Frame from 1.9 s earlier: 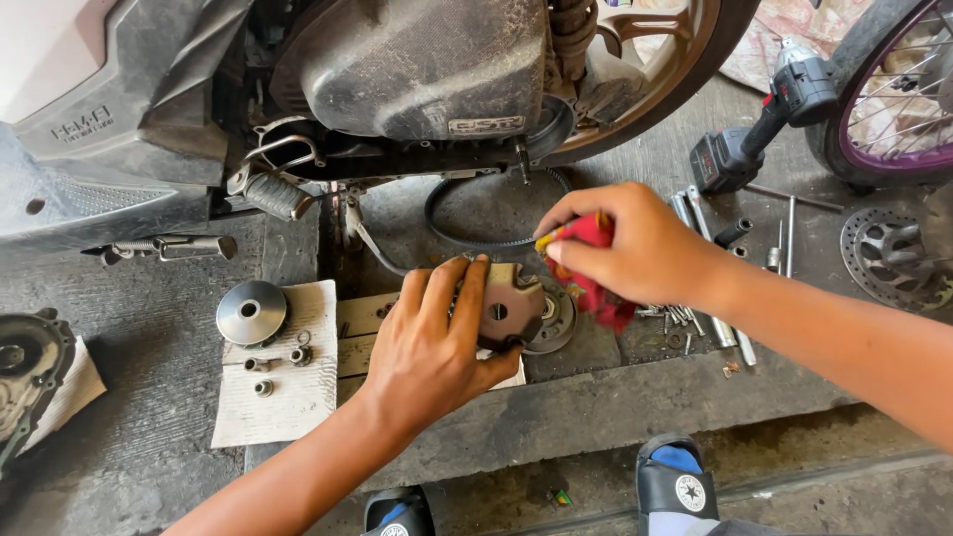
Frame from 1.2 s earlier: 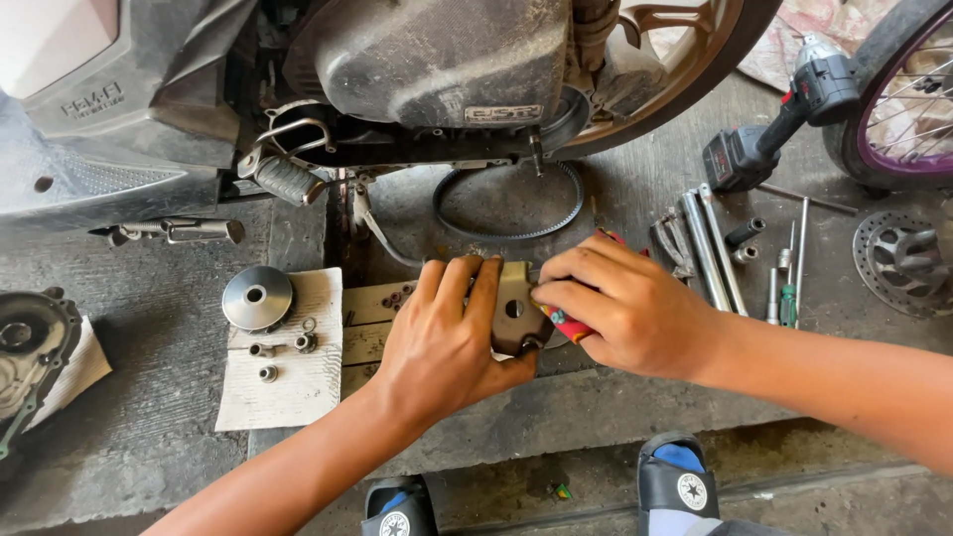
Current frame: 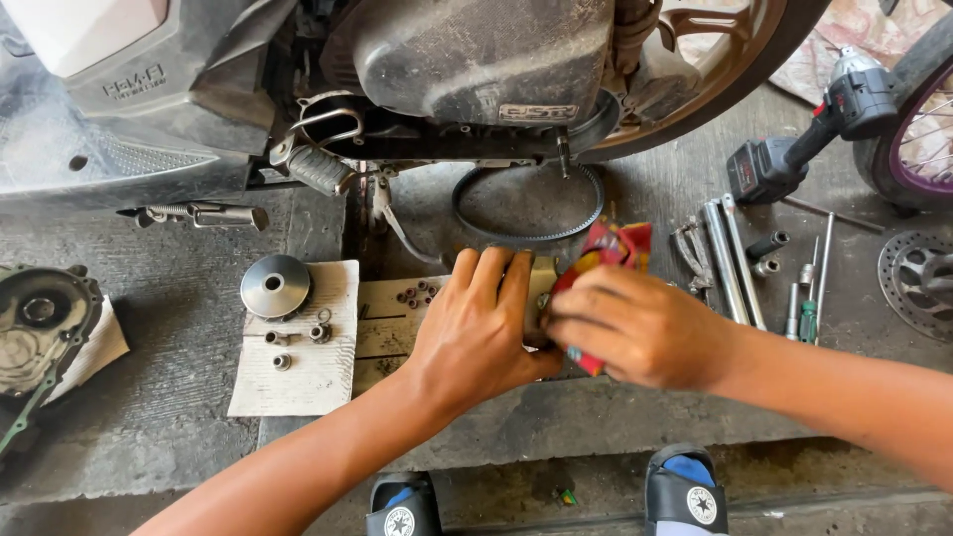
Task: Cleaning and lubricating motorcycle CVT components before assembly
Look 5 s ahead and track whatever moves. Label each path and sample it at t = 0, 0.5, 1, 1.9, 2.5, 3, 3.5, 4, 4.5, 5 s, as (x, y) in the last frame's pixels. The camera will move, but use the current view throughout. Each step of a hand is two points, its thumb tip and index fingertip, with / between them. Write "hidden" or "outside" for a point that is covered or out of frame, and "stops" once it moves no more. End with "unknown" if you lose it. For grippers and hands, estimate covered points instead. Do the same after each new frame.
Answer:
metal variator ramp plate: (538, 298) (539, 296) (544, 292) (546, 324) (543, 324) (548, 333) (549, 332) (538, 318) (538, 312) (535, 304)
red patterned rag: (603, 268) (609, 273) (620, 326) (624, 326) (619, 322) (607, 309) (588, 319) (585, 350) (585, 336) (633, 325)
left hand: (558, 342)/(531, 250) (568, 331)/(526, 243) (577, 321)/(529, 237) (568, 382)/(550, 270) (574, 382)/(549, 275) (570, 380)/(553, 282) (576, 378)/(549, 277) (564, 378)/(533, 272) (569, 368)/(533, 264) (573, 347)/(525, 256)
right hand: (569, 326)/(562, 323) (581, 324)/(558, 323) (583, 311)/(576, 295) (587, 310)/(577, 300) (592, 328)/(574, 321) (582, 308)/(568, 305) (567, 323)/(557, 315) (576, 341)/(559, 340) (580, 320)/(555, 327) (606, 300)/(594, 295)

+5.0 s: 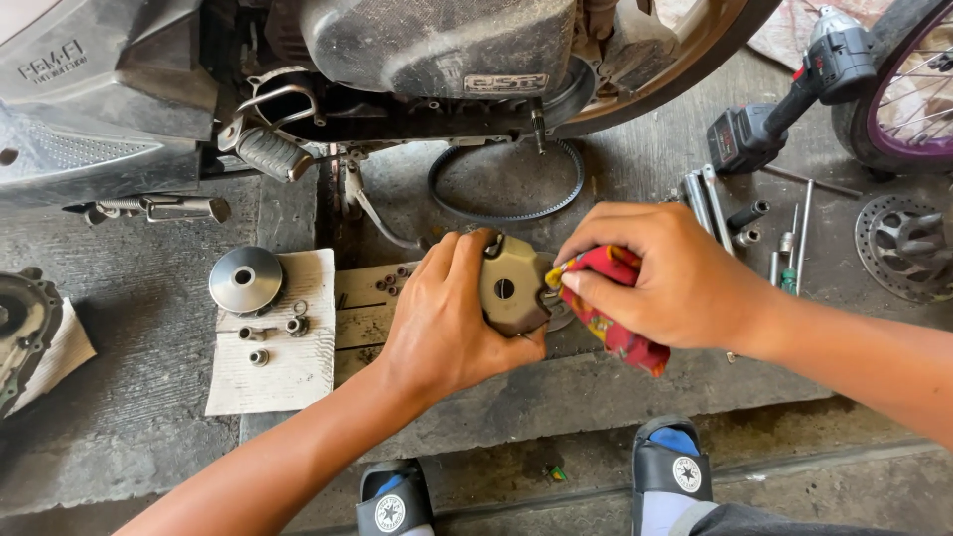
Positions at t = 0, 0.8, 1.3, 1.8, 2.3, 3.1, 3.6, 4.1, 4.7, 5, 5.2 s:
metal variator ramp plate: (506, 287) (487, 258) (509, 274) (506, 274) (504, 288) (509, 295) (550, 327) (548, 323) (513, 294) stops
red patterned rag: (608, 305) (594, 302) (593, 322) (576, 313) (602, 308) (588, 309) (622, 310) (611, 302) (609, 319) (587, 340) (591, 332)
left hand: (547, 330)/(493, 237) (521, 301)/(461, 195) (546, 301)/(498, 204) (528, 290)/(488, 203) (535, 323)/(493, 218) (546, 327)/(496, 226) (520, 385)/(549, 272) (527, 379)/(547, 252) (531, 346)/(480, 264) (550, 354)/(474, 274) (546, 346)/(468, 280)
right hand: (578, 280)/(566, 276) (574, 314)/(565, 307) (561, 292)/(559, 280) (547, 276)/(535, 257) (561, 292)/(549, 255) (548, 287)/(539, 258) (572, 294)/(566, 288) (567, 275)/(565, 256) (577, 298)/(568, 282) (550, 328)/(544, 320) (553, 316)/(543, 303)

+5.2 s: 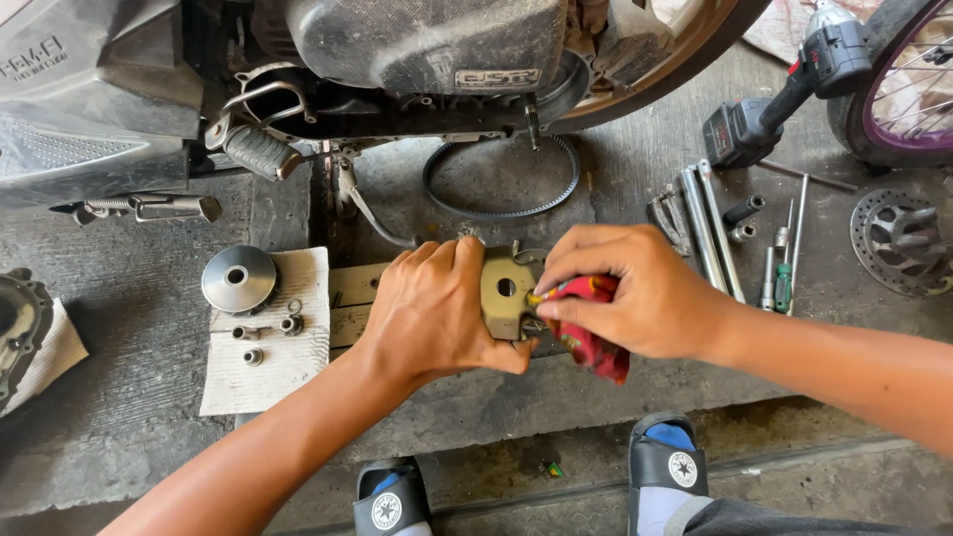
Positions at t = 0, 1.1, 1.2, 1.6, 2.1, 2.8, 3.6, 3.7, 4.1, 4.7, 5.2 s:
metal variator ramp plate: (506, 289) (506, 279) (504, 276) (531, 295) (516, 292) (518, 372) (536, 312) (532, 321) (523, 319) (519, 322) (520, 330)
red patterned rag: (588, 328) (557, 314) (561, 306) (637, 311) (580, 328) (608, 343) (610, 323) (613, 328) (568, 322) (566, 329) (549, 332)
left hand: (543, 342)/(465, 276) (548, 350)/(462, 269) (551, 346)/(461, 267) (572, 343)/(482, 284) (540, 355)/(465, 285) (481, 271)/(539, 353) (551, 369)/(515, 257) (550, 389)/(524, 262) (547, 362)/(510, 268) (539, 365)/(504, 284) (542, 374)/(519, 280)
right hand: (551, 312)/(540, 298) (545, 305)/(540, 303) (542, 300)/(536, 296) (596, 289)/(587, 277) (563, 319)/(560, 309) (559, 316)/(530, 290) (569, 277)/(563, 265) (568, 288)/(559, 272) (577, 332)/(540, 291) (578, 316)/(547, 297) (556, 321)/(535, 304)

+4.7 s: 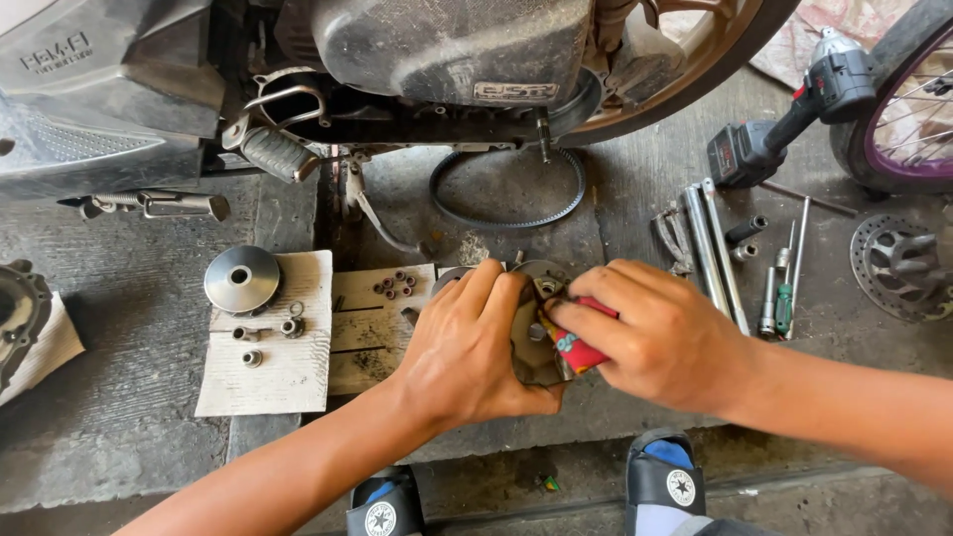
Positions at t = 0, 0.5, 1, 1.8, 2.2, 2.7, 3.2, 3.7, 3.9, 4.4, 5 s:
metal variator ramp plate: (535, 333) (535, 341) (534, 343) (537, 334) (536, 330) (541, 336) (539, 341) (560, 348) (559, 328) (539, 300) (548, 337)
red patterned rag: (581, 342) (565, 344) (569, 367) (596, 368) (597, 346) (593, 339) (580, 353) (649, 312) (637, 332) (624, 321) (588, 320)
left hand: (552, 377)/(522, 295) (554, 386)/(536, 292) (551, 385)/(535, 301) (546, 379)/(530, 289) (551, 382)/(524, 290) (554, 388)/(531, 293) (560, 401)/(537, 297) (551, 411)/(564, 293) (551, 393)/(555, 265) (514, 306)/(509, 329) (523, 323)/(508, 345)
right hand: (592, 330)/(563, 310) (571, 334)/(552, 316) (568, 355)/(553, 346) (586, 358)/(566, 341) (594, 333)/(575, 319) (571, 320)/(571, 312) (566, 325)/(566, 328) (623, 329)/(595, 326) (599, 328)/(592, 323) (591, 310)/(578, 295) (566, 294)/(568, 295)

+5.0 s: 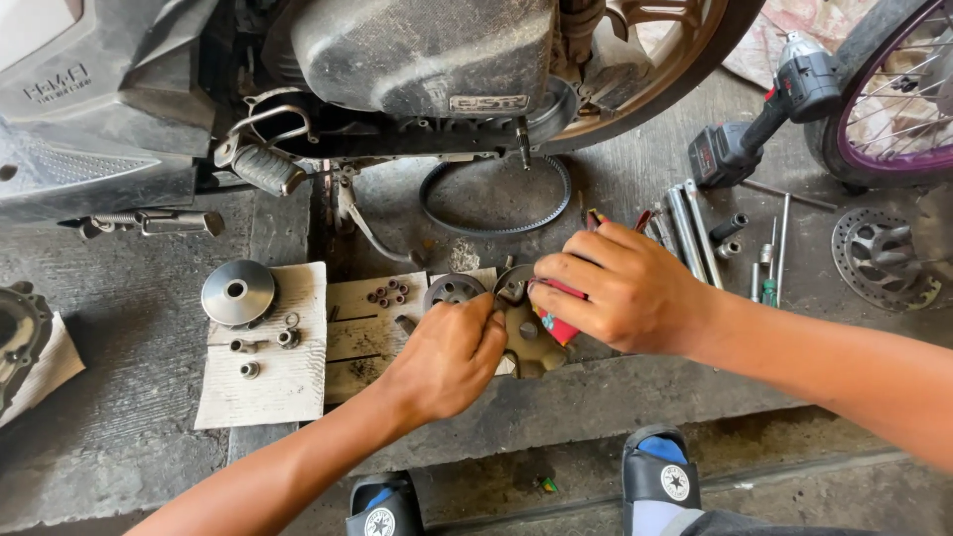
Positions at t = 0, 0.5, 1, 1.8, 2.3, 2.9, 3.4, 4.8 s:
metal variator ramp plate: (529, 332) (526, 336) (539, 348) (541, 329) (535, 331) (533, 303) (534, 320) (542, 319)
red patterned rag: (563, 313) (559, 314) (601, 269) (586, 292) (562, 312) (593, 295) (557, 300) (587, 272)
left hand: (503, 319)/(491, 342) (502, 315)/(488, 341) (519, 333)/(501, 356) (511, 317)/(502, 341) (512, 312)/(503, 334) (508, 309)/(500, 331) (507, 316)/(491, 326) (513, 315)/(500, 325)
right hand: (540, 288)/(544, 290) (537, 286)/(543, 297) (587, 278)/(562, 271) (546, 280)/(539, 268) (552, 306)/(536, 293) (567, 276)/(552, 267) (563, 293)/(548, 293) (550, 249)/(544, 234)

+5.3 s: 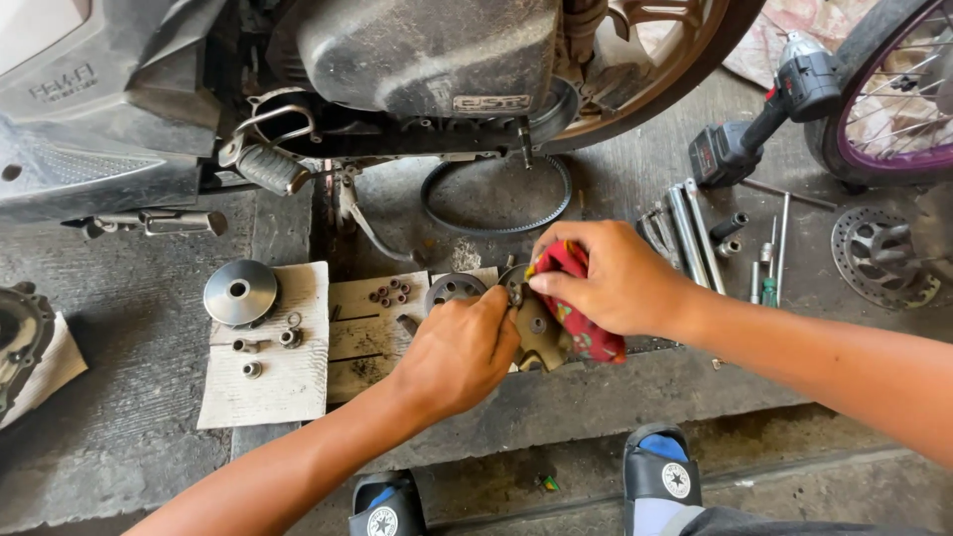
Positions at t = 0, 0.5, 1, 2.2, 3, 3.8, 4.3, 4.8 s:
metal variator ramp plate: (538, 325) (540, 340) (523, 344) (516, 311) (532, 329) (516, 314) (517, 318) (509, 312)
red patterned rag: (576, 301) (546, 324) (534, 331) (542, 362) (591, 317) (581, 328) (584, 339) (600, 322)
left hand: (514, 315)/(497, 324) (512, 311)/(508, 337) (504, 303)/(503, 336) (493, 295)/(489, 311) (492, 307)/(483, 335) (521, 326)/(519, 320) (524, 331)/(522, 325) (518, 326)/(516, 323)
right hand: (544, 295)/(540, 273) (536, 308)/(537, 304) (522, 321)/(524, 312) (542, 348)/(533, 342) (567, 318)/(553, 304) (560, 307)/(549, 311) (571, 327)/(551, 318) (582, 298)/(569, 298)

